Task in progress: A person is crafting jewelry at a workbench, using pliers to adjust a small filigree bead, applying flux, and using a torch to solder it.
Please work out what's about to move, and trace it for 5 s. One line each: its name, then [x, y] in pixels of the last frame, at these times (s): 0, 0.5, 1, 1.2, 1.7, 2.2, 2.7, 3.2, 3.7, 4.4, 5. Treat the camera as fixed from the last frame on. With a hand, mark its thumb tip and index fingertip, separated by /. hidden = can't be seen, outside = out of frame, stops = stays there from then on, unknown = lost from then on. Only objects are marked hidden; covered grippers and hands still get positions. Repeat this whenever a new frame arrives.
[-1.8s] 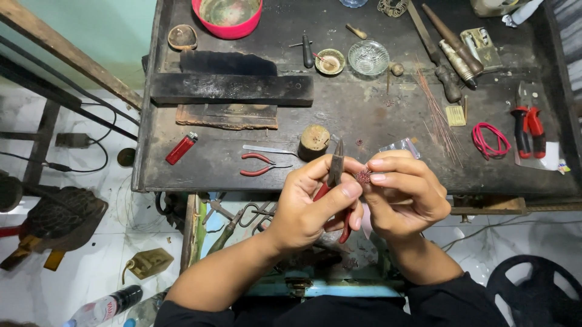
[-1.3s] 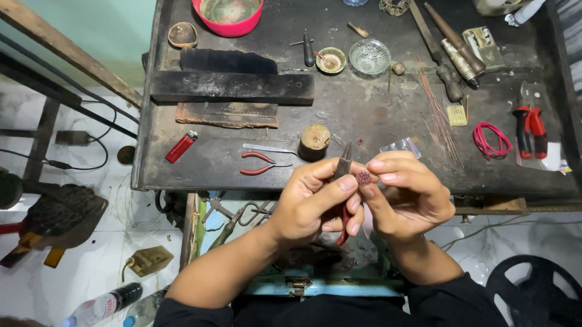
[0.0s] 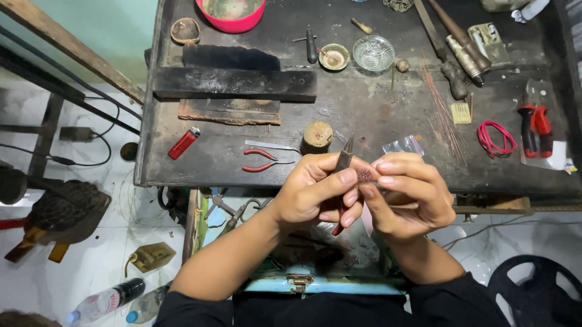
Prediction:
left hand: [354, 172]/[373, 174] [355, 178]/[377, 174] [356, 172]/[370, 169] [356, 173]/[369, 171] [356, 173]/[374, 172] [360, 178]/[370, 167] [359, 176]/[373, 170] [357, 172]/[373, 166] [357, 168]/[373, 162] [356, 167]/[373, 170] [355, 169]/[378, 168]
right hand: [361, 183]/[380, 183] [362, 186]/[378, 190] [364, 176]/[382, 181] [366, 178]/[385, 181] [365, 177]/[383, 181] [363, 173]/[381, 180] [365, 173]/[382, 179] [363, 173]/[380, 180] [360, 170]/[377, 179] [364, 169]/[381, 172] [366, 171]/[379, 174]

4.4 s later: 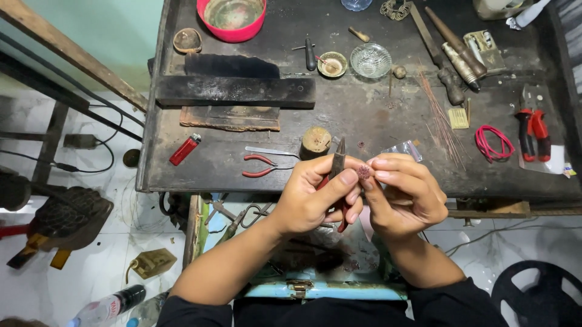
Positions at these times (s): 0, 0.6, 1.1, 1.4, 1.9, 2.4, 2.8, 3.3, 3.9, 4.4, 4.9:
red-handled flat-nose pliers: [336, 180] [338, 181] [334, 178] [335, 179] [331, 175] [336, 177] [339, 178] [371, 249] [329, 246] [327, 249] [326, 251]
copper filigree bead: [364, 172] [364, 174] [363, 170] [365, 171] [371, 166] [375, 164] [376, 162] [374, 157] [362, 142] [356, 128] [356, 134]
left hand: [352, 171]/[368, 174] [351, 173]/[373, 172] [359, 177]/[366, 164] [355, 178]/[366, 170] [349, 168]/[364, 161] [338, 168]/[354, 154] [342, 169]/[355, 146] [368, 259]/[373, 252] [331, 256]/[331, 248] [335, 253]/[330, 247] [331, 249]/[334, 244]
right hand: [360, 173]/[377, 176] [362, 175]/[375, 178] [361, 174]/[372, 177] [360, 174]/[374, 175] [363, 169]/[376, 175] [369, 166]/[384, 170] [374, 164]/[399, 161] [372, 160]/[410, 153] [362, 147]/[388, 138] [356, 133]/[361, 132] [356, 140]/[366, 131]

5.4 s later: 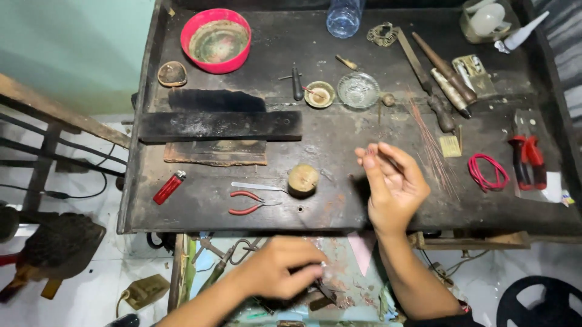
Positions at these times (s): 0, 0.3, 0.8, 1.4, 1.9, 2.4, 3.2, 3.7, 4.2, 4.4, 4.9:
copper filigree bead: [368, 154] [372, 147] [378, 144] [361, 145] [347, 183] [335, 200] [332, 203] [330, 209] [322, 213] stops
small green ceramic flux dish: [319, 94] [319, 94] [322, 95] [266, 154] [295, 214] stops
thin red-handled flux applicator: [311, 91] hidden hidden hidden [291, 214] [287, 210] stops
left hand: [322, 269]/[324, 264] [325, 128]/[328, 95] [321, 113]/[316, 85] [266, 178]/[264, 137] [297, 237]/[291, 197] [260, 212]/[262, 200] [270, 218]/[273, 205] [269, 216]/[274, 211] stops
right hand: [369, 158]/[380, 147] [370, 151]/[380, 141] [374, 149]/[385, 139] [361, 149]/[369, 139] [346, 189]/[356, 174] [336, 207]/[344, 191] [332, 213]/[336, 198] [331, 215]/[335, 204] [324, 219]/[327, 207] stops

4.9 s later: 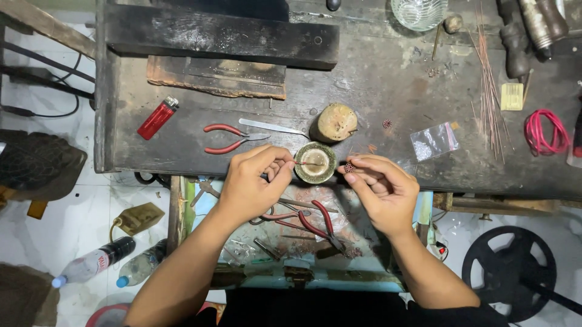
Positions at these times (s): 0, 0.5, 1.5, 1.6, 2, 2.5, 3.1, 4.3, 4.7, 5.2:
copper filigree bead: [349, 168] [347, 170] [347, 177] [347, 178] [346, 181] [345, 182] [344, 183] [350, 172] stops
thin red-handled flux applicator: [306, 163] [305, 165] [317, 184] [317, 184] [319, 185] [320, 186] [321, 185] [306, 166] stops
left hand: [289, 163]/[292, 165] [289, 165]/[291, 168] [301, 183]/[302, 190] [302, 184]/[303, 191] [305, 185]/[306, 190] [307, 187]/[308, 190] [307, 186]/[309, 189] [288, 164]/[289, 168] stops
right hand: [347, 174]/[354, 160] [344, 177]/[352, 164] [343, 185]/[354, 175] [343, 186]/[354, 175] [341, 188]/[353, 178] [340, 190]/[352, 179] [339, 190]/[351, 178] [347, 179]/[356, 167] stops

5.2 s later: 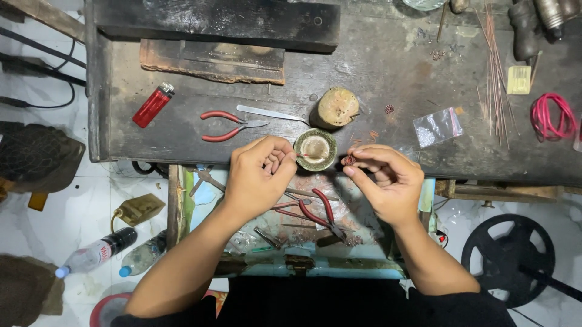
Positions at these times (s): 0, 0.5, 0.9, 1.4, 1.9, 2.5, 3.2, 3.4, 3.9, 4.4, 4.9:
thin red-handled flux applicator: [306, 155] [320, 171] [322, 171] [323, 171] [323, 171] [307, 151] [308, 156] [309, 160] [320, 171] stops
left hand: [289, 154]/[291, 159] [304, 170]/[305, 176] [307, 172]/[308, 176] [306, 171]/[307, 175] [308, 172]/[309, 174] [289, 150]/[289, 154] [290, 154]/[291, 159] [292, 156]/[293, 163] [304, 170]/[305, 175] stops

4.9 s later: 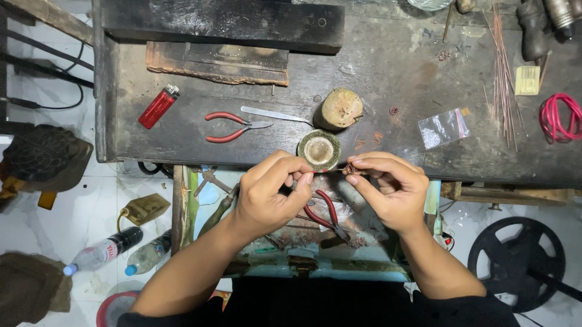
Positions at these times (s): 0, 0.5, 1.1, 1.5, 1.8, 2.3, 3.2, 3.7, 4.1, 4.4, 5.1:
thin red-handled flux applicator: [326, 171] [326, 170] [311, 155] [312, 157] [312, 161] [324, 171] [326, 171] [326, 171] [326, 171] [326, 171] [311, 152]
left hand: [310, 171]/[311, 174] [310, 172]/[311, 174] [293, 154]/[294, 158] [294, 155]/[295, 161] [295, 157]/[296, 163] [306, 168]/[309, 172] [308, 169]/[311, 171] [308, 170]/[311, 172] [308, 170]/[311, 172] [308, 171]/[312, 171] [292, 154]/[293, 157]

